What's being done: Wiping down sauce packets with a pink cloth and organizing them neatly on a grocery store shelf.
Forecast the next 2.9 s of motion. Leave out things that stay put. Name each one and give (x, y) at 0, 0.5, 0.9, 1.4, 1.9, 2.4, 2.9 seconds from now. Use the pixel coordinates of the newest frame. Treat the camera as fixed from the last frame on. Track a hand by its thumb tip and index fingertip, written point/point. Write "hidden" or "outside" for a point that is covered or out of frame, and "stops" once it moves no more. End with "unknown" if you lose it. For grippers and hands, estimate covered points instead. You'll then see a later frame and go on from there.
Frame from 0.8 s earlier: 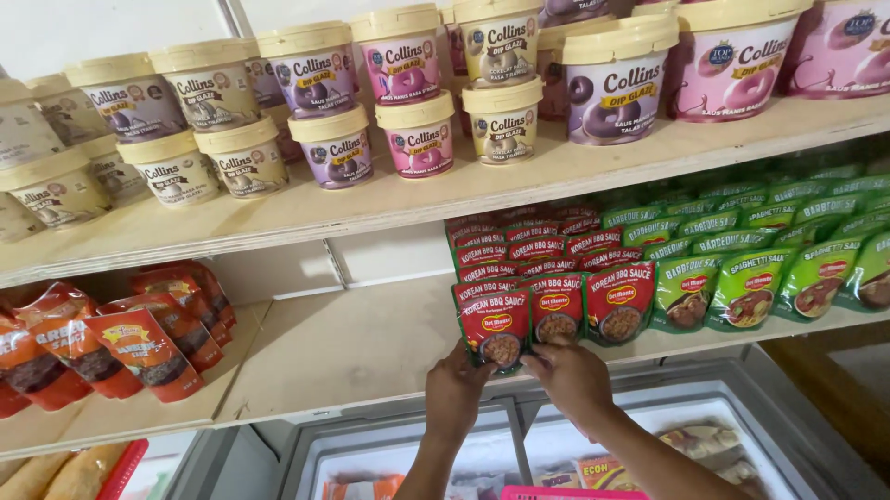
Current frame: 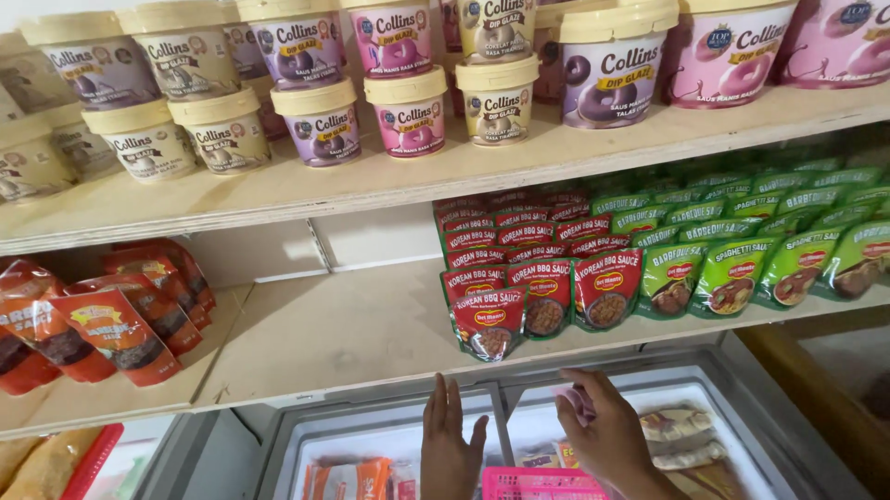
pink cloth: (577, 403) (573, 409) (562, 480) outside outside stops
left hand: (486, 420)/(452, 380) (517, 439)/(494, 399) (523, 491)/(522, 480) outside outside outside outside
right hand: (559, 404)/(564, 376) (558, 412)/(564, 381) (566, 455)/(555, 442) outside outside outside outside

